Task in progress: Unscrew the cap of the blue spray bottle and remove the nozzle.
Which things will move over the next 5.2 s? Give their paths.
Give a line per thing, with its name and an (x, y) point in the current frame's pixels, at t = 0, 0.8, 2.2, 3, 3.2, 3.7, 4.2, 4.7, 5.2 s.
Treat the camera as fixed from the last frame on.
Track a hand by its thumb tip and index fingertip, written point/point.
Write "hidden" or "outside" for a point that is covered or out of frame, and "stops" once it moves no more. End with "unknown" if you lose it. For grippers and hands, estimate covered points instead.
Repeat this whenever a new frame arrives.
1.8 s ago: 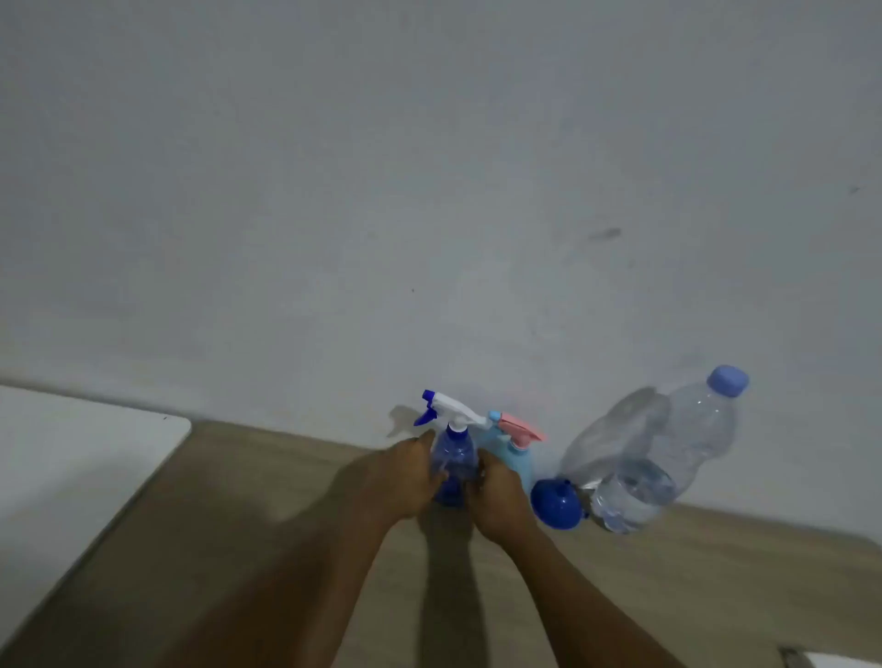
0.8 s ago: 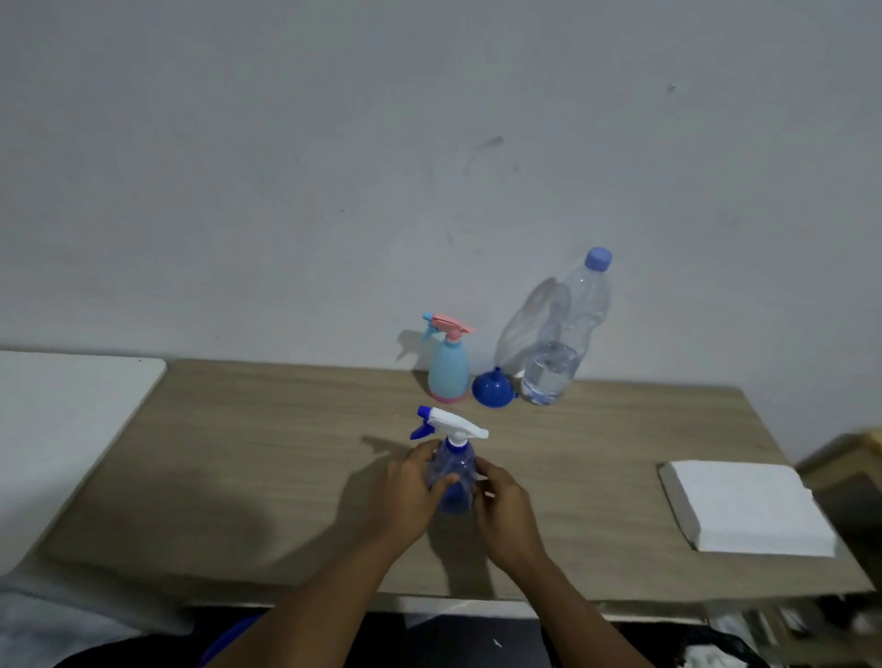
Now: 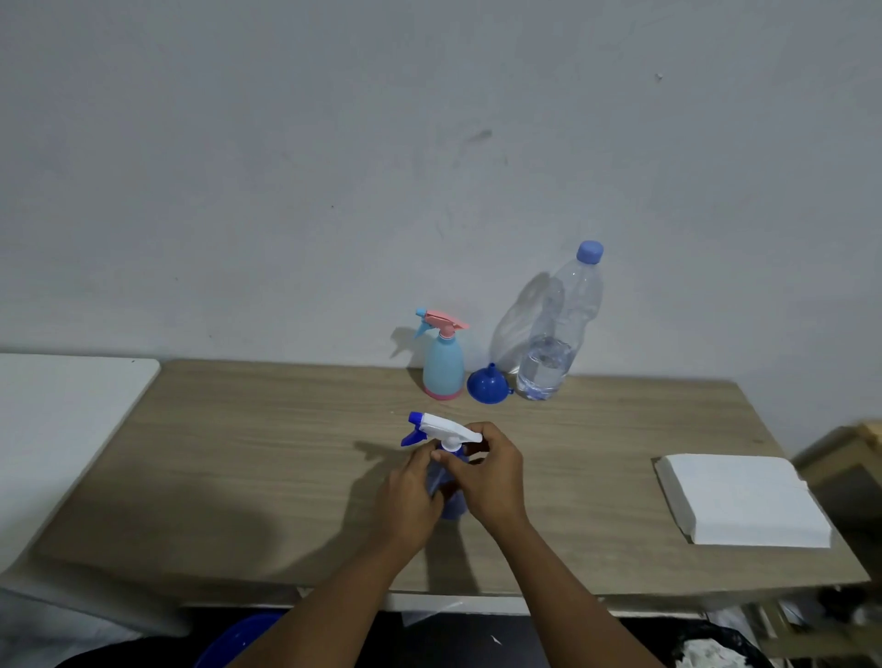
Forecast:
white and blue spray nozzle: (444, 430) (446, 429) (442, 433) (441, 432) (443, 433) (442, 431) (443, 432) (481, 344) (510, 400)
right hand: (438, 456)/(454, 436) (436, 455)/(449, 435) (434, 453)/(453, 436) (439, 458)/(460, 425) (443, 458)/(454, 434) (438, 453)/(453, 435) (437, 453)/(454, 435) (472, 369)/(488, 364) (512, 418)/(526, 430)

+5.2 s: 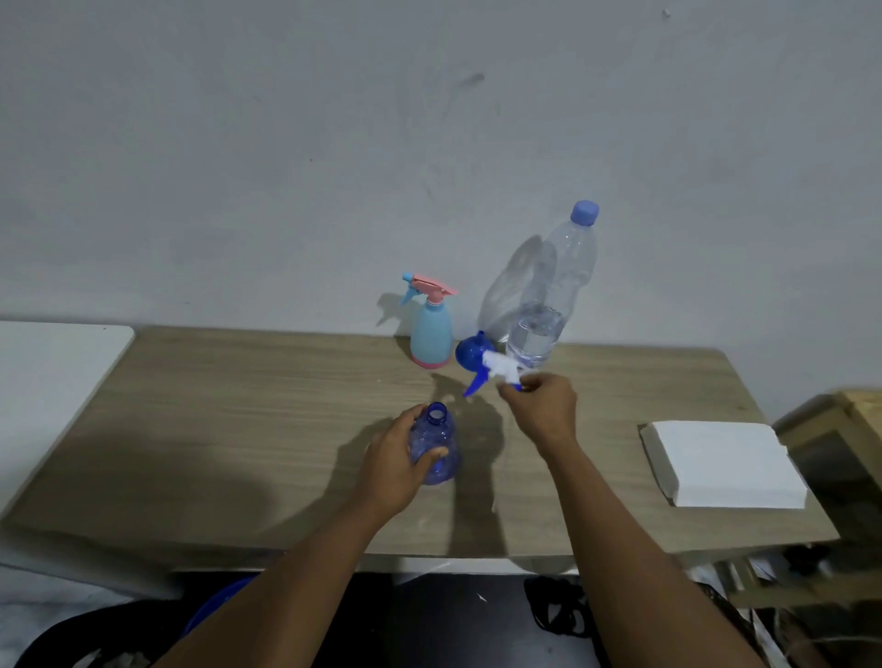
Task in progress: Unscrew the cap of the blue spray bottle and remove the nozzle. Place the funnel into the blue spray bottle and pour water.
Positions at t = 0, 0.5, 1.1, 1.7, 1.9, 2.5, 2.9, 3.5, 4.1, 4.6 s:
white and blue spray nozzle: (499, 368) (490, 420) (482, 424) stops
blue funnel: (475, 351) (475, 351) (475, 351) (471, 343) (467, 353) (477, 360) (476, 391) (448, 383) (434, 390) (440, 392)
right hand: (501, 385)/(515, 397) (494, 427)/(499, 442) (501, 421)/(502, 440) (462, 361)/(479, 341) (455, 370)/(474, 351) (463, 374)/(483, 349) (473, 399)/(502, 373) (417, 408)/(436, 354) (400, 420)/(430, 346) (504, 393)/(513, 375)

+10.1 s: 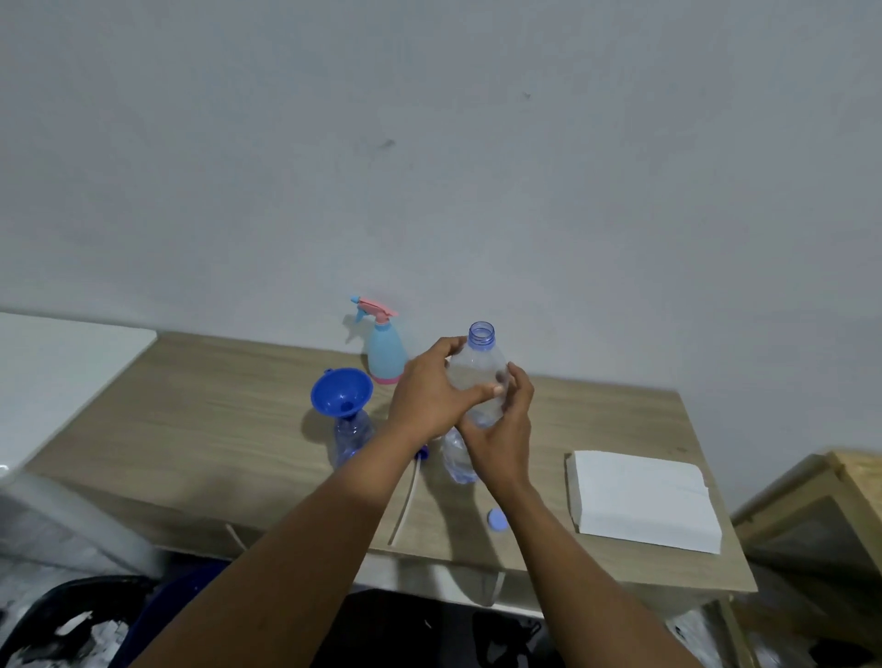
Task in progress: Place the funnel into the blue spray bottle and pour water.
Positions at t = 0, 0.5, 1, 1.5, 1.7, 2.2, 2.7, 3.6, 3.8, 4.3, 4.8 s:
large clear water bottle: (474, 405) (453, 415) (394, 425) (408, 463) (418, 464) (438, 449) (459, 440) (420, 429) (434, 404) (470, 388) (468, 390)
left hand: (502, 384)/(467, 341) (359, 377)/(320, 328) (344, 425)/(315, 371) (355, 421)/(332, 361) (356, 417)/(337, 364) (353, 413)/(338, 362) (352, 413)/(340, 365) (355, 415)/(339, 365) (354, 414)/(336, 368) (356, 417)/(339, 371) (355, 423)/(324, 351)
right hand: (457, 406)/(504, 364) (431, 402)/(487, 355) (367, 402)/(431, 350) (368, 431)/(404, 369) (368, 435)/(401, 373) (376, 431)/(394, 368) (382, 427)/(397, 361) (371, 404)/(399, 340) (401, 372)/(441, 315) (458, 376)/(518, 343) (450, 388)/(533, 352)

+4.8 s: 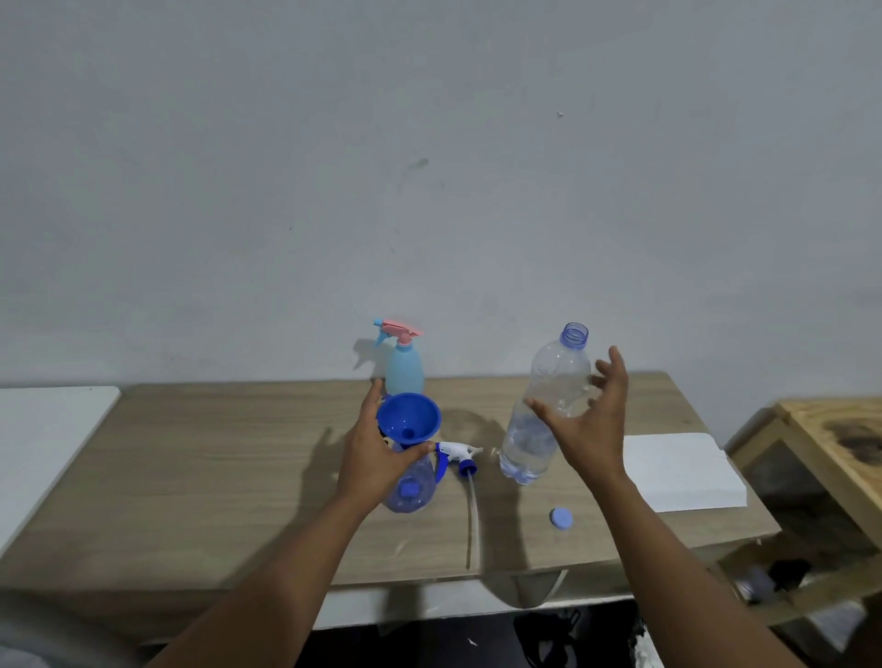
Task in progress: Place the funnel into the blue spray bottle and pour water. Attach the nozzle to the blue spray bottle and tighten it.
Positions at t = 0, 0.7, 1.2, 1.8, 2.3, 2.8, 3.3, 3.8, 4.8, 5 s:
translucent blue spray bottle: (409, 478) (411, 476) (410, 472) (393, 466) stops
white and blue spray nozzle: (458, 453) (458, 453) (458, 453) (458, 453) (458, 453) (452, 451) (445, 385) (402, 328) (384, 415) (383, 412)
blue funnel: (408, 419) (405, 417) (418, 400) (444, 473) (424, 509) stops
left hand: (435, 449)/(383, 380) (408, 460)/(376, 396) (419, 448)/(374, 399) (401, 452)/(354, 400) (400, 450)/(355, 399) (399, 451)/(360, 403) (399, 453)/(372, 411) (400, 447)/(390, 427) (386, 456)/(389, 434) (387, 460)/(388, 430)
right hand: (532, 398)/(605, 352) (388, 451)/(422, 377) (399, 422)/(450, 362) (430, 504)/(452, 462) (417, 539)/(429, 474) (466, 460)/(467, 466) (451, 402)/(456, 398) (403, 352)/(410, 327) (380, 437)/(392, 425) (377, 444)/(393, 418)

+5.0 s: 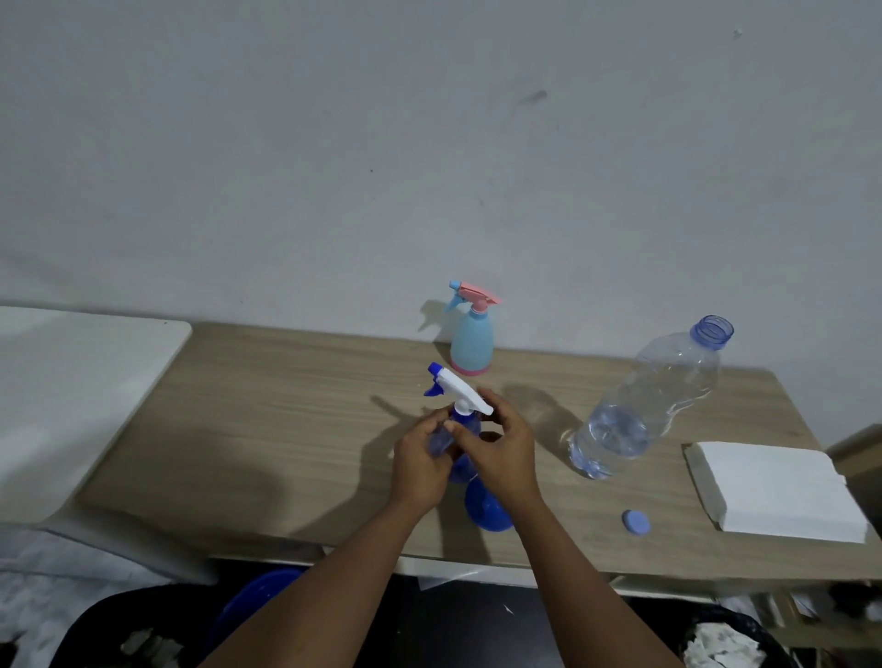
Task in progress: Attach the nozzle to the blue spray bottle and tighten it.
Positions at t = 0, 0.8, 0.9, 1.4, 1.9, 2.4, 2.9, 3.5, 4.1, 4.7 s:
translucent blue spray bottle: (458, 449) (459, 449) (457, 450) (451, 448) (448, 442) (475, 439) (541, 520) (585, 558) (517, 401) (415, 341)
white and blue spray nozzle: (459, 390) (473, 390) (472, 390) (469, 388) (467, 383) (500, 332) (470, 413) (533, 435) (520, 333) (404, 290)
left hand: (456, 440)/(461, 409) (456, 439)/(454, 423) (457, 436)/(455, 418) (457, 450)/(452, 420) (444, 440)/(448, 418) (412, 497)/(367, 449) (413, 508)/(373, 453) (414, 509)/(372, 454) (421, 514)/(371, 437) (421, 514)/(371, 434)
right hand: (450, 424)/(469, 397) (455, 421)/(471, 407) (455, 419)/(462, 401) (452, 413)/(450, 411) (448, 410)/(486, 372) (492, 342)/(479, 347) (470, 393)/(479, 446) (526, 409)/(537, 462) (523, 348)/(527, 353) (426, 311)/(417, 310)

